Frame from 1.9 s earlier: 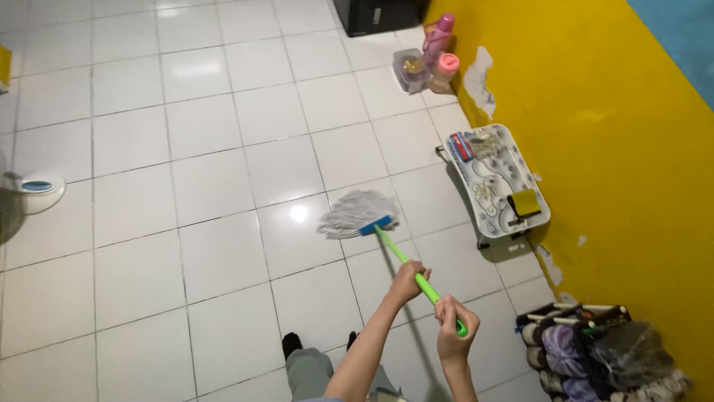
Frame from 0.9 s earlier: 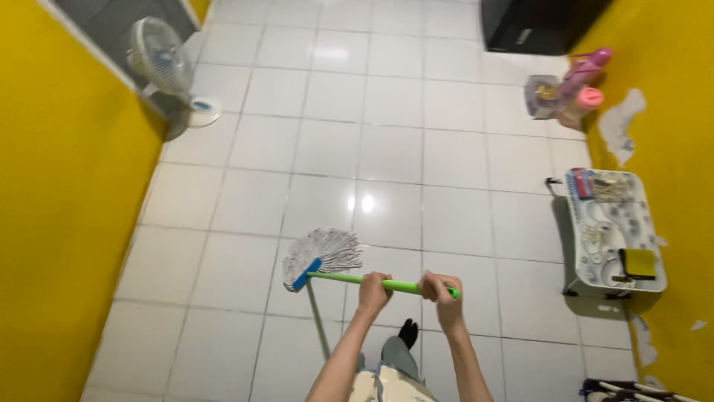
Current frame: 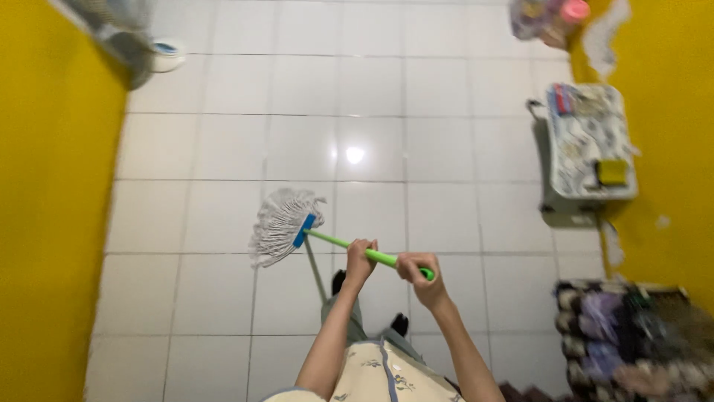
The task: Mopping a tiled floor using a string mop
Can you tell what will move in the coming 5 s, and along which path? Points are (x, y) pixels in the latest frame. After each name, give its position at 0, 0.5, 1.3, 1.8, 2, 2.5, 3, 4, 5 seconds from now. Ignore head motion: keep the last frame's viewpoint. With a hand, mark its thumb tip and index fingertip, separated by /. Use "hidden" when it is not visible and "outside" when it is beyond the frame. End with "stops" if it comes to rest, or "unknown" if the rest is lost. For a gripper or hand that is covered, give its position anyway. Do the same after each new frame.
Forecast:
string mop with green handle: (330, 240) (509, 281) (376, 318) (273, 345) (297, 337) (430, 328) (323, 313) (255, 294) (134, 317)
left hand: (375, 241)/(374, 254) (534, 313)/(519, 320) (429, 311)/(424, 318) (318, 321)/(321, 333) (349, 314)/(350, 327) (467, 341)/(465, 343) (375, 327)/(378, 325) (321, 295)/(318, 306) (220, 324)/(227, 319)
right hand: (400, 256)/(410, 282) (581, 351)/(570, 388) (470, 342)/(481, 381) (318, 367)/(336, 398) (367, 357)/(377, 394) (486, 389)/outside (382, 362)/outside (302, 342)/(295, 376) (125, 361)/outside

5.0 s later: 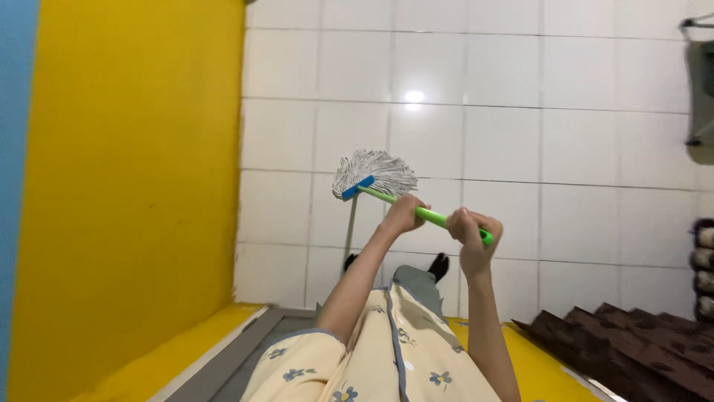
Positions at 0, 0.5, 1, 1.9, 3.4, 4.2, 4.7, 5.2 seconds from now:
string mop with green handle: (379, 195) (254, 212) (283, 212) (414, 229) (452, 252) (399, 204) (271, 173) (236, 165)
left hand: (422, 219)/(426, 215) (305, 215)/(307, 222) (336, 216)/(333, 228) (462, 258)/(465, 257) (493, 287)/(498, 286) (439, 239)/(441, 237) (321, 184)/(325, 185) (287, 174)/(287, 188)
right hand: (462, 206)/(465, 244) (293, 236)/(306, 258) (338, 239)/(347, 265) (507, 267)/(504, 311) (564, 291)/(550, 332) (494, 235)/(477, 267) (313, 179)/(321, 205) (271, 184)/(280, 211)

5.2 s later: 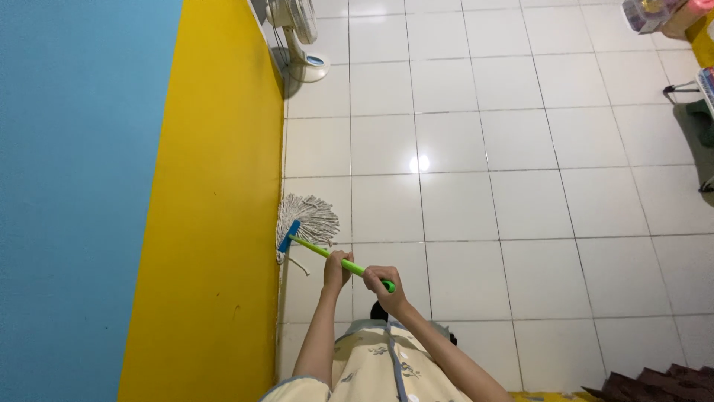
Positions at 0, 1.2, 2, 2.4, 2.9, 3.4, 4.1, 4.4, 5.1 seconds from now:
string mop with green handle: (314, 248) (481, 210) (473, 189) (361, 179) (314, 178) (402, 152) (530, 131) (469, 117) (326, 115)
left hand: (350, 252)/(350, 264) (519, 246)/(511, 254) (507, 232)/(505, 231) (401, 195)/(403, 197) (347, 196)/(348, 208) (433, 170)/(431, 180) (555, 167)/(551, 173) (501, 153)/(499, 156) (360, 134)/(360, 145)
right hand: (364, 266)/(374, 292) (598, 237)/(600, 268) (577, 203)/(573, 235) (422, 174)/(434, 194) (359, 190)/(375, 206) (472, 144)/(480, 164) (609, 117)/(597, 147) (558, 92)/(553, 121) (376, 116)/(383, 130)

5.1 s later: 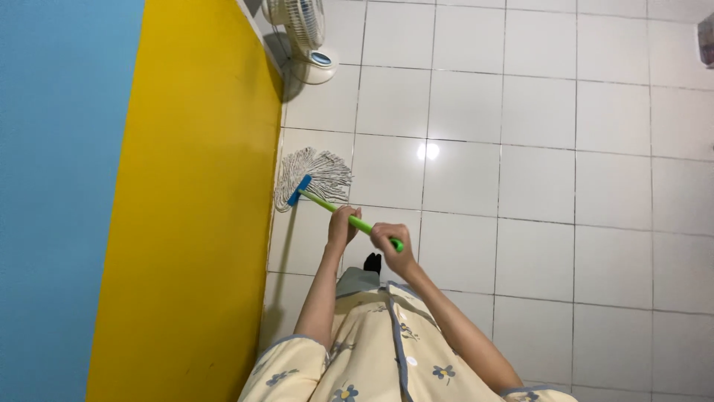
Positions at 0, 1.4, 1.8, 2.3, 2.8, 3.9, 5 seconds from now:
string mop with green handle: (319, 201) (315, 206) (318, 207) (316, 204) (387, 187) (376, 187) (301, 114)
left hand: (358, 209)/(358, 222) (355, 211)/(352, 225) (355, 209)/(354, 223) (351, 205)/(349, 219) (425, 197)/(421, 206) (409, 201)/(403, 217) (353, 137)/(344, 140)
right hand: (375, 233)/(380, 252) (361, 237)/(374, 257) (363, 236)/(377, 253) (353, 229)/(371, 246) (444, 203)/(447, 231) (429, 221)/(436, 250) (328, 99)/(329, 119)

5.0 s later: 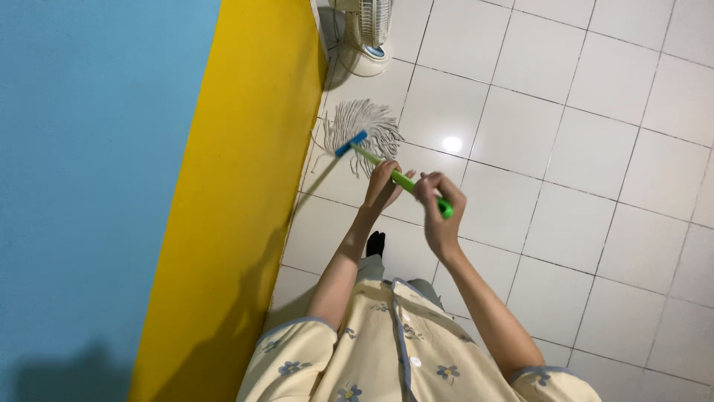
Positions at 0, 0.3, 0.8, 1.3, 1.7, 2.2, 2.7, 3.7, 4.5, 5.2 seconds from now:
string mop with green handle: (369, 156) (366, 171) (360, 178) (387, 192) (400, 203) (366, 136) (382, 158) (397, 130) (414, 192) (383, 141)
left hand: (410, 176)/(401, 176) (396, 182)/(395, 178) (391, 182)/(389, 179) (406, 191)/(400, 182) (416, 205)/(410, 204) (425, 156)/(412, 158) (413, 186)/(416, 180) (442, 154)/(431, 163) (455, 197)/(442, 210) (420, 168)/(415, 181)
right hand: (423, 180)/(416, 196) (414, 176)/(416, 175) (400, 206)/(403, 194) (445, 198)/(445, 179) (466, 229)/(457, 198) (509, 248)/(498, 255) (447, 206)/(448, 231) (515, 231)/(503, 258) (514, 250)/(518, 282) (452, 214)/(452, 236)

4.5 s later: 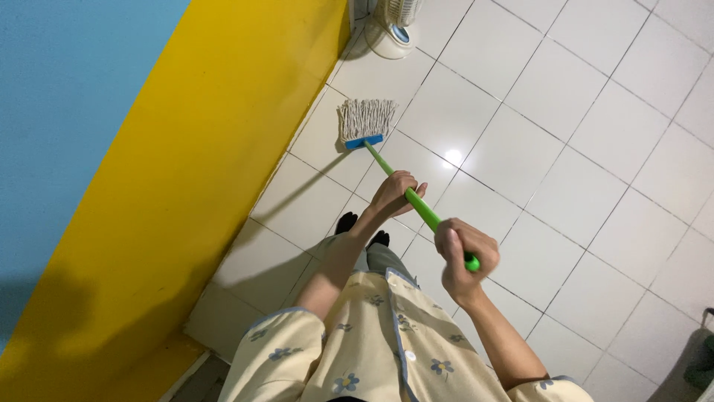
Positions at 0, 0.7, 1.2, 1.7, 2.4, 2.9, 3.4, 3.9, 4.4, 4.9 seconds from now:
string mop with green handle: (383, 163) (373, 111) (367, 38) outside (364, 3) outside (387, 4) (382, 20) (416, 14) (472, 54)
left hand: (426, 187)/(411, 197) (404, 153)/(396, 166) (394, 95)/(389, 103) (412, 37)/(402, 56) (419, 40)/(408, 61) (433, 10)/(424, 33) (441, 43)/(427, 67) (431, 62)/(416, 80) (455, 70)/(444, 86) (497, 117)/(487, 127)
right hand: (448, 228)/(446, 263) (412, 193)/(406, 216) (378, 108)/(386, 131) (429, 5)/(423, 46) outside/(477, 5) outside/(480, 4) outside/(496, 37) (488, 1)/(491, 41) (524, 39)/(512, 81) (586, 95)/(562, 134)

